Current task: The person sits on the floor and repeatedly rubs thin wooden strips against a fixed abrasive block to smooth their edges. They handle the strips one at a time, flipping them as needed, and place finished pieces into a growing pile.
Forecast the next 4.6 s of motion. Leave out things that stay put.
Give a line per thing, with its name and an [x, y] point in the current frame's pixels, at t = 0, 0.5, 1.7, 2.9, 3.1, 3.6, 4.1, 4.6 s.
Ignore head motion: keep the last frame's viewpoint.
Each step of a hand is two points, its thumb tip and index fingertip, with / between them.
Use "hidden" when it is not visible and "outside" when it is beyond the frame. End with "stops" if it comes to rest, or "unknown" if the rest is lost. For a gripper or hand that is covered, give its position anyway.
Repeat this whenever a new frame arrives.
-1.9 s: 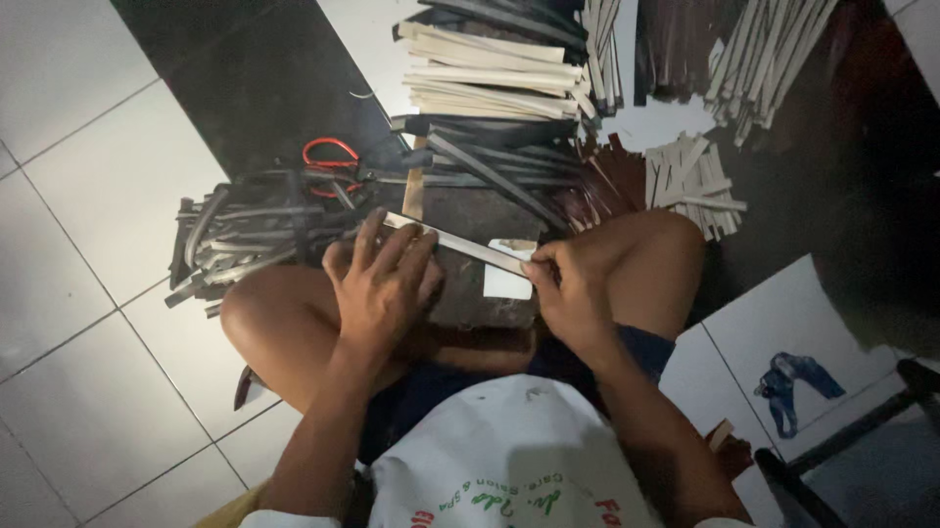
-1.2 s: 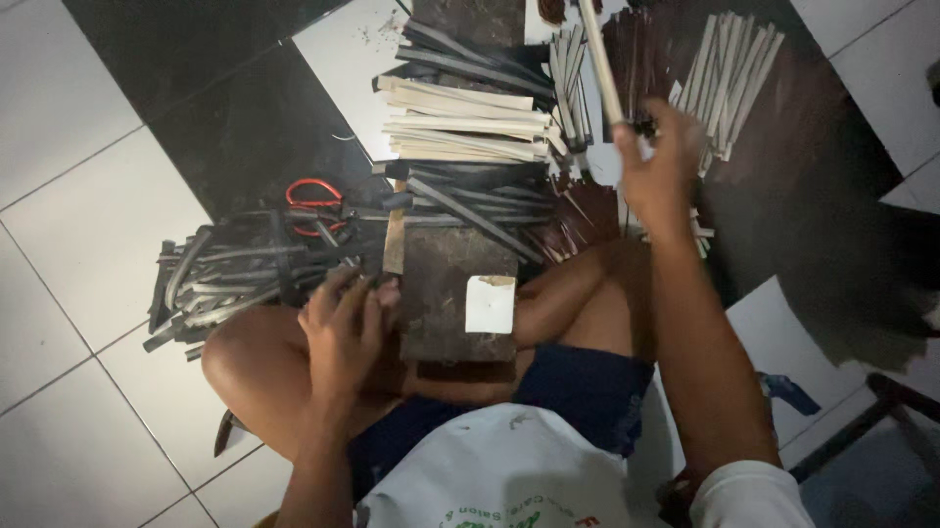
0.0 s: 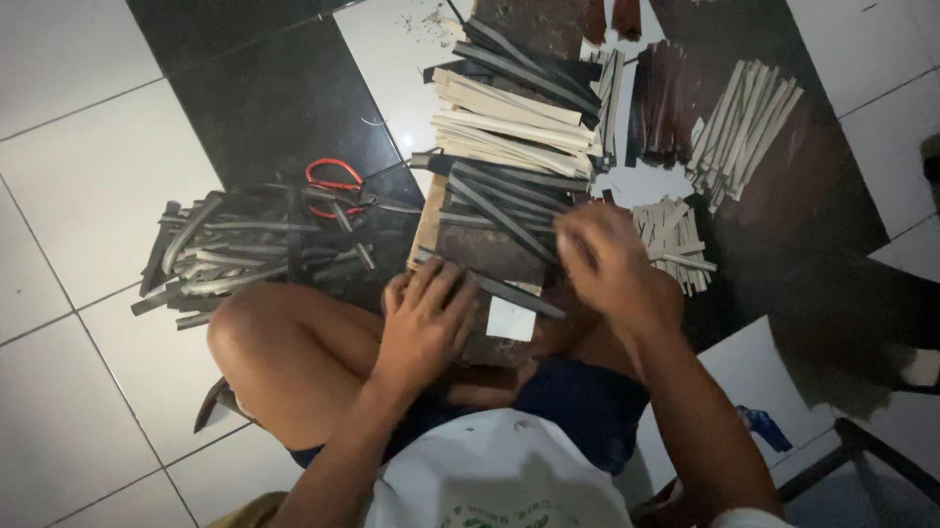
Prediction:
black strip: [491, 286] [477, 284] [442, 275] [468, 278] [474, 278] [474, 266] [486, 267] [471, 260]
cream strip: hidden hidden [454, 272] [475, 273] [476, 273] [475, 271] [487, 272] [468, 264]
left hand: [470, 313]/[474, 283] [426, 288]/[414, 255] [408, 256]/[407, 244] [450, 295]/[454, 268] [452, 296]/[458, 263] [463, 297]/[459, 263] [471, 297]/[477, 265] [495, 312]/[503, 273]
right hand: [561, 241]/[559, 224] [531, 148]/[522, 137] [475, 280]/[479, 280] [492, 279]/[508, 276] [490, 278]/[508, 275] [495, 279]/[514, 274] [521, 286]/[534, 284] [512, 282]/[528, 274]

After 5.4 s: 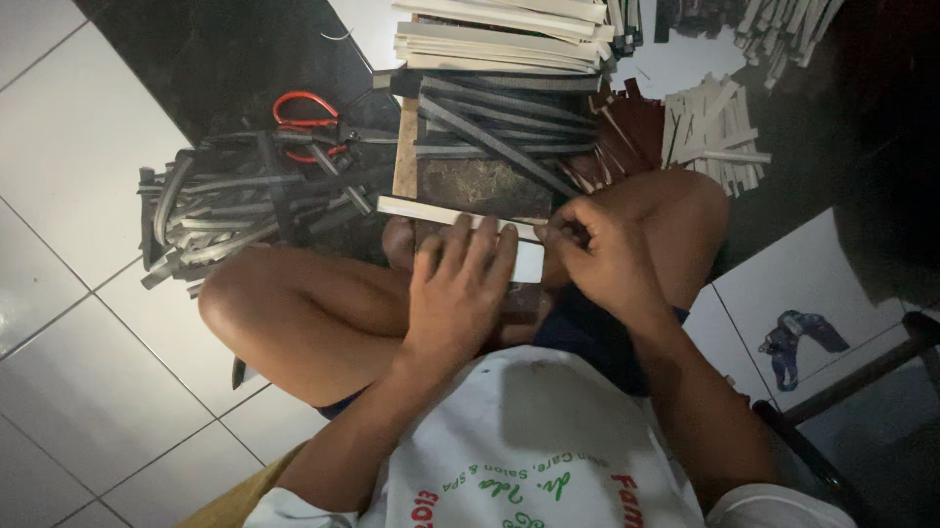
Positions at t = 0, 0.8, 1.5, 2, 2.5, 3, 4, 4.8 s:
black strip: [458, 210] [466, 210] [476, 244] [515, 316] outside hidden hidden hidden
cream strip: [455, 217] [462, 217] [473, 249] [519, 307] outside hidden hidden hidden
black strip: hidden hidden hidden hidden hidden outside [462, 275] [442, 254]
left hand: [500, 270]/[505, 227] [521, 277]/[532, 229] [534, 298]/[534, 284] [445, 249]/[446, 263] [404, 251]/[420, 238] [384, 255]/[396, 242] [424, 245]/[378, 195] [392, 230]/[379, 215]
right hand: [543, 230]/[553, 222] [552, 232]/[554, 242] [566, 301]/[556, 298] [601, 364]/[592, 362] [713, 39]/[753, 8] outside [516, 5]/outside [482, 257]/[480, 247]

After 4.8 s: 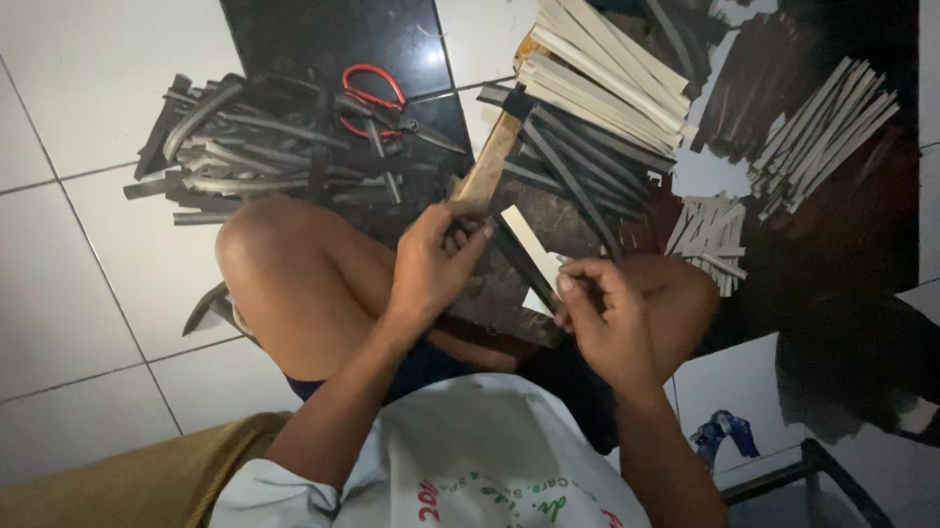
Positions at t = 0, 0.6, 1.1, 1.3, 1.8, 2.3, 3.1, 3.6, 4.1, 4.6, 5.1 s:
black strip: [524, 267] [515, 264] [521, 263] [525, 268] [534, 272] [542, 276] [537, 248] [542, 248] stops
cream strip: [542, 260] [523, 266] [528, 263] [530, 267] [539, 269] [545, 271] [533, 253] [537, 251] stops
left hand: [485, 230]/[476, 212] [484, 225]/[474, 212] [493, 219]/[484, 201] [496, 230]/[494, 209] [511, 265]/[513, 221] [510, 276]/[521, 241] [515, 273]/[527, 243] [521, 280]/[547, 256] [538, 290]/[554, 255] [552, 297]/[565, 265] [561, 309]/[581, 275]
right hand: [565, 282]/[562, 272] [540, 280]/[537, 276] [540, 277]/[543, 270] [543, 276]/[552, 273] [550, 279]/[564, 276] [552, 283]/[564, 280] [548, 269]/[568, 268] [575, 289]/[578, 282] [576, 286]/[583, 280] [593, 299]/[599, 288] [593, 304]/[597, 298]

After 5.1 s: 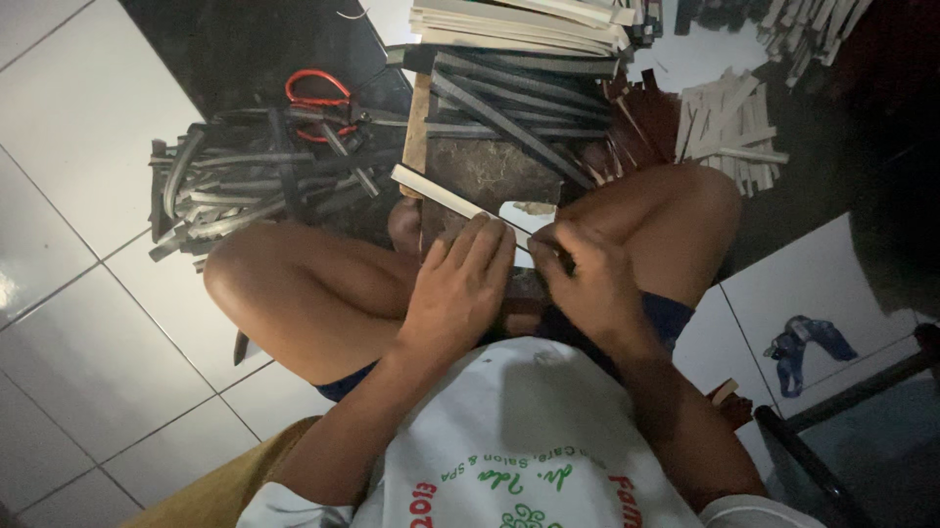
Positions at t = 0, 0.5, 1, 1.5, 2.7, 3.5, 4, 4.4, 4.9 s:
black strip: [463, 199] [471, 205] [479, 208] [495, 229] outside hidden hidden hidden hidden
cream strip: [460, 205] [468, 212] [474, 216] [490, 230] outside hidden hidden hidden hidden
black strip: hidden hidden hidden hidden hidden [513, 161] [479, 244] [473, 237] [440, 221]
left hand: [498, 264]/[509, 224] [526, 296]/[535, 251] [526, 288]/[542, 253] [546, 311]/[540, 298] [416, 194]/[439, 190] [485, 166]/[499, 147] [423, 202]/[396, 173] [411, 203]/[397, 189] [373, 188]/[380, 172]
right hand: [536, 249]/[543, 241] [558, 261]/[560, 243] [554, 257]/[560, 250] [568, 287]/[562, 278] [694, 21]/outside [606, 245]/[614, 233] [589, 233]/[588, 221] [468, 103]/[471, 80] [470, 235]/[470, 212]

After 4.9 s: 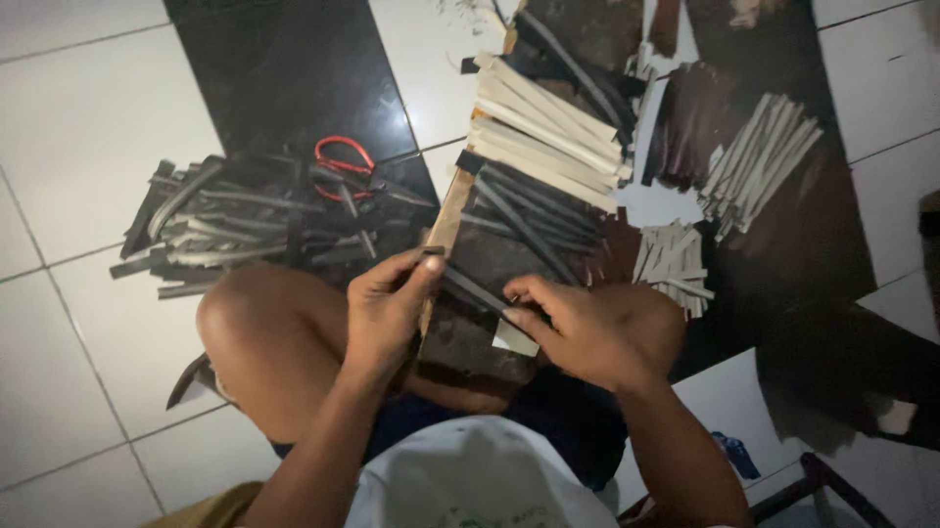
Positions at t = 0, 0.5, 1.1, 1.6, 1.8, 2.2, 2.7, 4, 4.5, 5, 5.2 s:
black strip: [488, 299] [500, 322] [495, 319] [485, 316] [483, 314] [483, 317] [487, 323] [484, 300] stops
cream strip: hidden hidden [528, 92] [505, 301] [490, 312] [488, 314] [492, 320] [482, 305] [477, 299] stops
left hand: [439, 261]/[443, 249] [451, 279]/[447, 260] [437, 281]/[433, 257] [427, 287]/[428, 268] [427, 285]/[432, 271] [430, 289]/[430, 273] [440, 287]/[440, 270] [468, 327]/[477, 297] [481, 339]/[491, 302] [512, 360]/[525, 323] [522, 364]/[538, 330]
right hand: [513, 315]/[512, 296] [566, 125]/[575, 107] [544, 107]/[552, 95] [511, 316]/[507, 301] [497, 325]/[494, 321] [488, 322]/[488, 320] [495, 325]/[498, 318] [521, 328]/[528, 324] [528, 329]/[536, 325] [551, 347]/[552, 334] [553, 348]/[553, 335]

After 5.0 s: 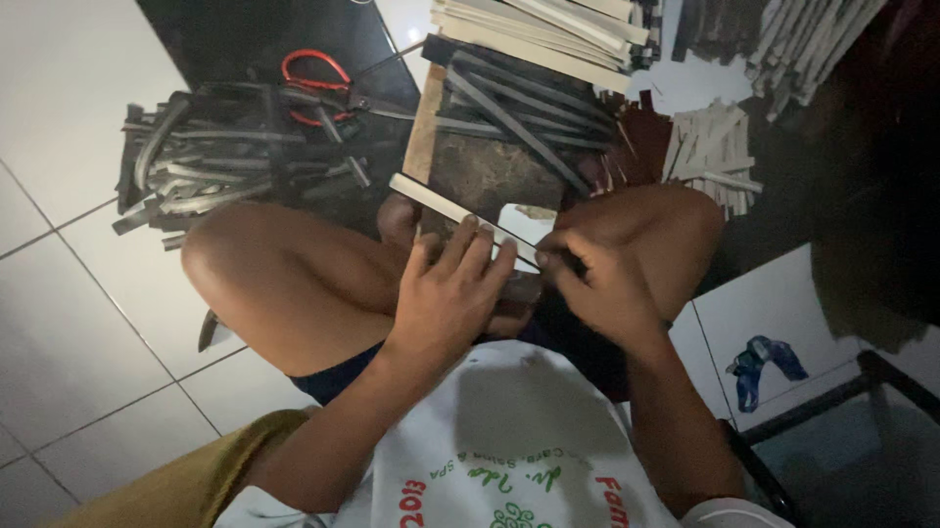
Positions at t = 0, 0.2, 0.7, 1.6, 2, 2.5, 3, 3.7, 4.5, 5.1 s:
black strip: [468, 213] [469, 213] [474, 217] [480, 219] [485, 226] [487, 270] [473, 221] [473, 221] [488, 251] [508, 244]
cream strip: [463, 217] [463, 217] [470, 221] [475, 224] [478, 228] [479, 259] [453, 213] [453, 213] [467, 255] [495, 243]
red-handled scissors: [345, 98] [345, 98] [345, 98] [345, 98] [345, 98] [345, 98] [343, 100] [328, 166] [566, 331] [552, 285]
left hand: [498, 280]/[508, 236] [508, 283]/[522, 242] [512, 283]/[528, 250] [495, 271]/[502, 246] [430, 243]/[430, 224] [394, 237]/[370, 203] [317, 82]/[323, 51] [286, 26]/outside [574, 262]/[579, 235] [581, 278]/[566, 264]
right hand: [542, 261]/[545, 247] [545, 262]/[545, 247] [571, 254]/[566, 248] [553, 270]/[566, 267] [548, 278]/[556, 275] [554, 308]/[549, 293] [572, 251]/[579, 236] [575, 306]/[578, 279] [591, 365]/[578, 373] [578, 330]/[568, 328]

